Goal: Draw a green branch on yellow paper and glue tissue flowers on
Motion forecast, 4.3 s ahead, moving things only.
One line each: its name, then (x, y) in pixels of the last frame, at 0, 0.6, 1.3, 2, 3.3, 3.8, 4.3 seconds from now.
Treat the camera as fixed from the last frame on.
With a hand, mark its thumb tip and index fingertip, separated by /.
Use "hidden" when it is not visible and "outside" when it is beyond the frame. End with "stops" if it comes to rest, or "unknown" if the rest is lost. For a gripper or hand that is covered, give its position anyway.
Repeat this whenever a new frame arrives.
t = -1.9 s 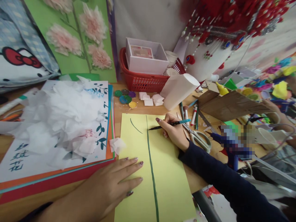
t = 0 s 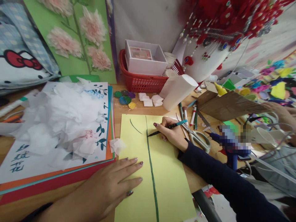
black and teal marker pen: (168, 128) (168, 126) (168, 124) (169, 123) (166, 120) (166, 118) (165, 115)
right hand: (154, 123)/(164, 131) (155, 119)/(165, 128) (156, 118)/(165, 126) (158, 116)/(167, 124) (154, 114)/(164, 121) (155, 112)/(164, 120) (155, 108)/(162, 116)

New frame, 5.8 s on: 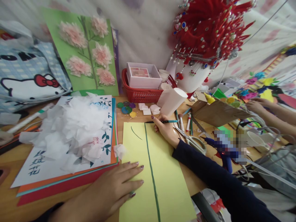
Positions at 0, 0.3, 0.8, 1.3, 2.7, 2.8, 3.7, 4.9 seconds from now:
black and teal marker pen: (162, 122) (161, 122) (162, 122) (162, 122) (162, 122) (162, 122) (162, 124) (166, 137)
right hand: (152, 116)/(159, 122) (152, 117)/(159, 123) (153, 116)/(160, 123) (154, 116)/(160, 122) (152, 117)/(159, 123) (152, 118)/(159, 123) (154, 122)/(160, 126) (154, 133)/(163, 140)

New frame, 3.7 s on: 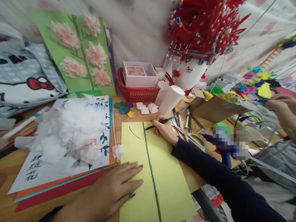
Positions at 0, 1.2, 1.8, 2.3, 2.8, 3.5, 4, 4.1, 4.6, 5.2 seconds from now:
black and teal marker pen: (160, 123) (165, 135) (165, 139) (167, 144) (170, 152) (170, 152) (170, 154) (171, 153) (171, 154) (172, 160)
right hand: (152, 121)/(159, 125) (152, 132)/(162, 139) (152, 136)/(162, 142) (154, 141)/(163, 147) (155, 149)/(166, 155) (156, 147)/(166, 155) (156, 149)/(166, 156) (156, 148)/(166, 156) (157, 150)/(167, 157) (158, 155)/(168, 163)

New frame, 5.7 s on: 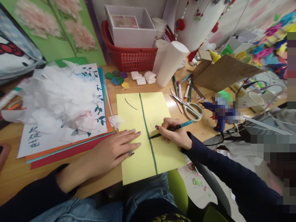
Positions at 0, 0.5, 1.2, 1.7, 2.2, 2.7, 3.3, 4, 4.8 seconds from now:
black and teal marker pen: (171, 129) (172, 131) (175, 142) (178, 151) (183, 162) (182, 154) (181, 155) (140, 84) (139, 89)
right hand: (156, 127)/(167, 133) (157, 127)/(167, 135) (158, 139)/(171, 146) (160, 150)/(173, 156) (162, 158)/(177, 166) (164, 150)/(176, 159) (165, 149)/(178, 157) (127, 88)/(136, 91) (128, 94)/(136, 96)

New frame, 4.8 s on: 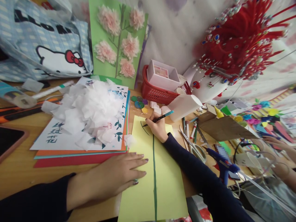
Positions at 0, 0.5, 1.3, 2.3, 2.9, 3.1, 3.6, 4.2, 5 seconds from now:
black and teal marker pen: (158, 119) (161, 123) (169, 130) stops
right hand: (147, 119)/(153, 123) (150, 124)/(155, 127) (156, 130)/(163, 134) (156, 130)/(163, 134) (157, 128)/(164, 133) (155, 127)/(162, 133) (158, 131)/(164, 134) (155, 127)/(162, 133) (157, 130)/(163, 133)

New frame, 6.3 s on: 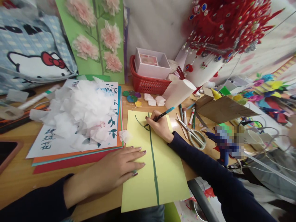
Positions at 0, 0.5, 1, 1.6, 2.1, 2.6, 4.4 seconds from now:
black and teal marker pen: (160, 117) (166, 114) (178, 126) (179, 128) (147, 147) stops
right hand: (147, 118)/(155, 122) (152, 109)/(155, 114) (158, 121)/(169, 128) (160, 121)/(166, 128) unknown

